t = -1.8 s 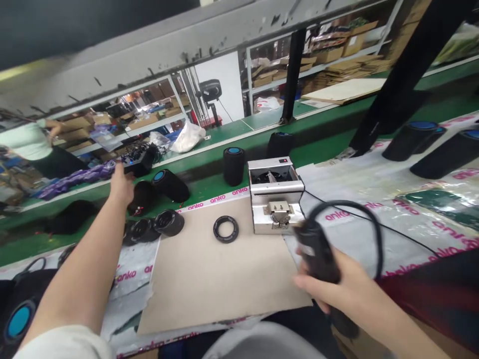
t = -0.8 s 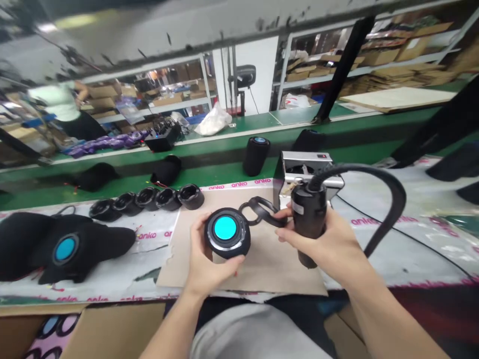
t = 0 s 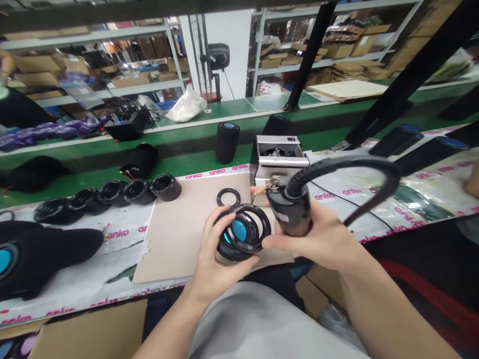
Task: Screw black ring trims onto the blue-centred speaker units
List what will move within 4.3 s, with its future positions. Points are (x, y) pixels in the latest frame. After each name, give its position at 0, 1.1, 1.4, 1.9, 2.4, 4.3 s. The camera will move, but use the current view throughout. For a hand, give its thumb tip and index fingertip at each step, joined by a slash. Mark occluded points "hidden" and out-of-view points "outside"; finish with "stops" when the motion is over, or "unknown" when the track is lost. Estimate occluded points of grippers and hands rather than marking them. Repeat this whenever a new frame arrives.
black corded electric screwdriver: (292, 211) (271, 231) (269, 233) (277, 230) (402, 130) hidden
black speaker with blue centre: (236, 239) (238, 236) (240, 236) (242, 241) (242, 233) (256, 220)
black ring trim: (249, 228) (238, 233) (237, 234) (235, 236) (246, 227) (257, 217)
left hand: (254, 255)/(236, 215) (256, 268)/(226, 204) (261, 269)/(231, 203) (263, 289)/(229, 203) (263, 250)/(239, 207) (270, 240)/(245, 197)
right hand: (259, 242)/(256, 202) (244, 264)/(244, 212) (243, 266)/(245, 216) (241, 266)/(247, 213) (374, 122)/(361, 138) unknown

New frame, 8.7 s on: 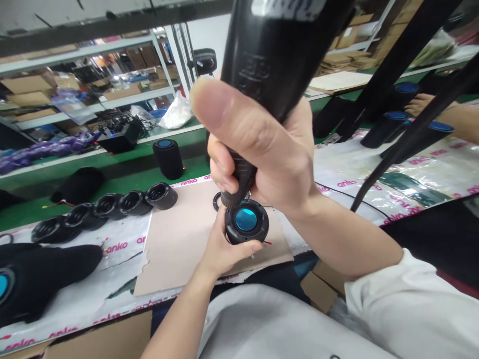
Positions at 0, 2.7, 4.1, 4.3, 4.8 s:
black corded electric screwdriver: hidden (321, 221) (243, 207) (254, 210) (233, 210)
black speaker with blue centre: (246, 223) hidden (90, 185) stops
black speaker with blue centre: (168, 159) (155, 160) (190, 242) (207, 241) (211, 240)
black ring trim: (219, 201) (219, 201) (226, 207) (221, 209) (210, 238)
left hand: (266, 244)/(242, 204) (158, 152)/(142, 140) (212, 260)/(180, 221) (226, 264)/(195, 217) (224, 271)/(203, 211)

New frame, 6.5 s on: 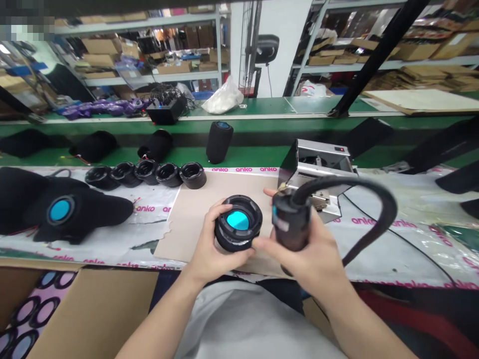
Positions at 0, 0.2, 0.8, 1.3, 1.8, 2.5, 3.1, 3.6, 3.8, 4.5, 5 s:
black corded electric screwdriver: (291, 223) (263, 226) (275, 216) (321, 210) (275, 219) (272, 218) (273, 216) (264, 220) (263, 224) (262, 210) (281, 213)
black ring trim: (241, 216) (236, 210) (241, 209) (268, 198) (238, 227) (237, 227) (237, 225) (234, 226) (234, 226) (234, 224) (239, 216)
left hand: (253, 253)/(229, 208) (251, 250)/(232, 207) (254, 256)/(240, 214) (252, 256)/(219, 200) (254, 259)/(222, 199) (256, 263)/(225, 199) (257, 259)/(228, 199) (256, 255)/(226, 199) (254, 256)/(225, 200) (256, 250)/(226, 202) (251, 270)/(221, 198)
right hand: (249, 232)/(264, 192) (233, 244)/(251, 205) (246, 230)/(260, 197) (270, 218)/(288, 185) (248, 246)/(253, 207) (250, 245)/(248, 210) (250, 242)/(249, 204) (249, 241)/(246, 210) (249, 239)/(244, 205) (250, 238)/(244, 197) (248, 235)/(256, 195)

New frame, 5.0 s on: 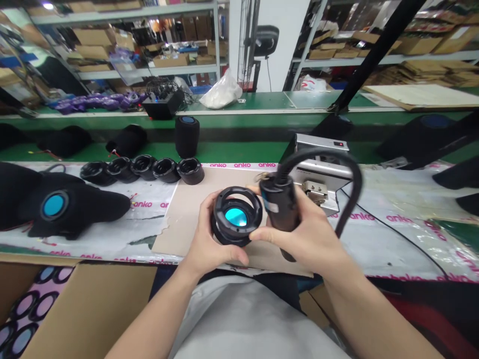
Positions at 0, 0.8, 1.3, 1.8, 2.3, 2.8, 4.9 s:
black corded electric screwdriver: (281, 207) (287, 212) (276, 210) (264, 209) (262, 205) (271, 201) outside
black speaker with blue centre: (234, 221) (237, 224) (236, 222) (235, 221) (233, 221) (234, 221) (266, 215)
black ring trim: (238, 210) (238, 218) (238, 221) (235, 220) (234, 220) (235, 219) (267, 212)
left hand: (250, 264)/(220, 192) (255, 272)/(224, 195) (242, 265)/(223, 186) (229, 274)/(228, 192) (255, 265)/(219, 185) (255, 258)/(213, 187) (281, 234)/(263, 190)
right hand: (247, 229)/(256, 189) (250, 238)/(257, 195) (252, 237)/(252, 199) (251, 237)/(243, 200) (249, 234)/(243, 196) (249, 235)/(245, 187) outside

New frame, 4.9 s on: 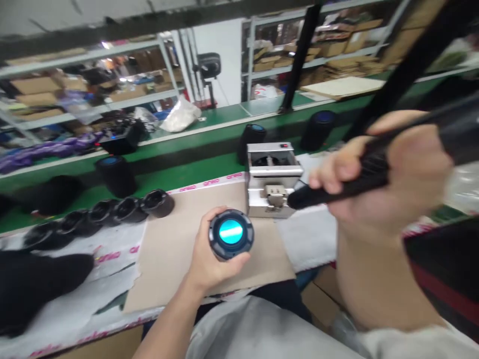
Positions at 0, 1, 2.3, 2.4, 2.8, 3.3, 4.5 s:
black corded electric screwdriver: (382, 162) (310, 156) (329, 120) (333, 113) (324, 151) (308, 153) hidden
right hand: (415, 123)/(383, 131) (296, 139)/(289, 165) unknown

